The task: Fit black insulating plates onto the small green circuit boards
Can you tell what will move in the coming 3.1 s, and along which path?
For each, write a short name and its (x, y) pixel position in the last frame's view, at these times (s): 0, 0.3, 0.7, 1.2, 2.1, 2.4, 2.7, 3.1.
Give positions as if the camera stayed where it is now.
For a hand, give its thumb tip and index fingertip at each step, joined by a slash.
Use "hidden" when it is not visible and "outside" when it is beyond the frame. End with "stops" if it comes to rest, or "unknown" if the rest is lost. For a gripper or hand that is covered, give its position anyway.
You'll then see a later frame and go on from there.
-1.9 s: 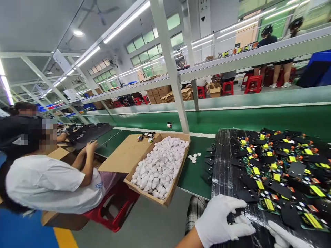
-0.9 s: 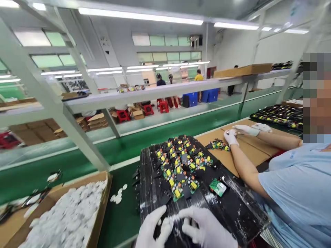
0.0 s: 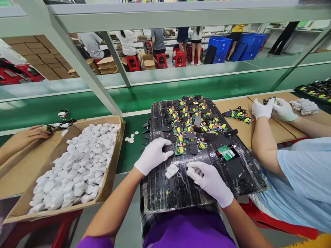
green circuit board with black flap: (179, 149) (172, 155) (167, 146) (173, 164) (182, 175) (182, 173) (180, 168) (178, 162)
left hand: (171, 152)/(170, 146) (169, 159)/(172, 144) (171, 152)/(168, 139) (166, 157)/(181, 163) unknown
right hand: (188, 171)/(186, 168) (189, 172)/(185, 166) (190, 166)/(186, 163) (181, 172)/(180, 168) (181, 165)/(180, 165) (185, 160)/(183, 166) (181, 180)/(177, 165) (182, 178)/(178, 171)

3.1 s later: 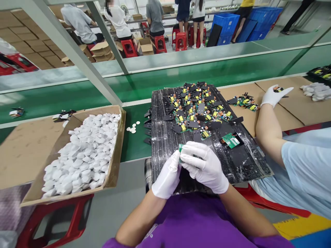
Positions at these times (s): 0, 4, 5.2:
green circuit board with black flap: (182, 150) (188, 163) (188, 158)
right hand: (185, 166)/(182, 159) (185, 173)/(184, 152) (179, 170)/(179, 149)

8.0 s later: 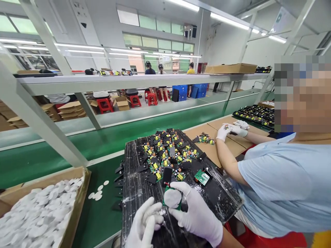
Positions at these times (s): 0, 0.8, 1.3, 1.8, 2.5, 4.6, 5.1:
green circuit board with black flap: (173, 198) (122, 215) (130, 220) (143, 215) (146, 215) hidden hidden
round white pad: hidden hidden (156, 216) (159, 215) (160, 211) hidden hidden
left hand: (152, 213)/(153, 200) (113, 216)/(132, 204) (125, 218)/(142, 211) (137, 217)/(148, 215) (163, 211)/(154, 198) unknown
right hand: (172, 212)/(169, 187) (183, 196)/(176, 187) (160, 225)/(152, 223) (168, 216)/(162, 213) (168, 215)/(163, 209) unknown

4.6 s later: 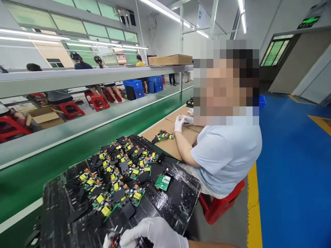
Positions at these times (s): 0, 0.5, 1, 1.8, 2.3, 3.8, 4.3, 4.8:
green circuit board with black flap: hidden hidden (135, 225) outside outside outside outside outside

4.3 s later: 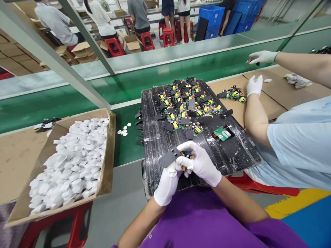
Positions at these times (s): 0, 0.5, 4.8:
green circuit board with black flap: (182, 158) (180, 157) (130, 112)
left hand: (183, 161)/(179, 172) (173, 148)/(174, 163) (136, 114)/(130, 112)
right hand: (175, 159)/(175, 152) (178, 164)/(179, 146) (201, 155)/(197, 143)

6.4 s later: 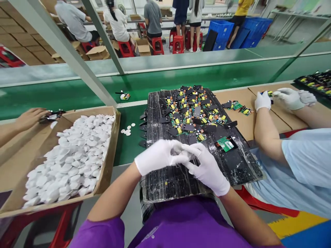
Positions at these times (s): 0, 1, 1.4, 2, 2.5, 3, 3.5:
green circuit board with black flap: (201, 137) (201, 137) (201, 137) (200, 135) (201, 162) (201, 157) (196, 163)
left hand: (188, 157)/(186, 153) (189, 158)/(187, 157) (179, 148)/(186, 140) (199, 139)/(199, 131) (191, 141)/(195, 136) (198, 168)/(200, 151) (191, 167)/(193, 150)
right hand: (183, 160)/(181, 148) (194, 154)/(193, 151) (214, 148)/(210, 142) (219, 153)/(210, 150) (207, 151)/(204, 147) (209, 159)/(211, 152) (197, 169)/(199, 163)

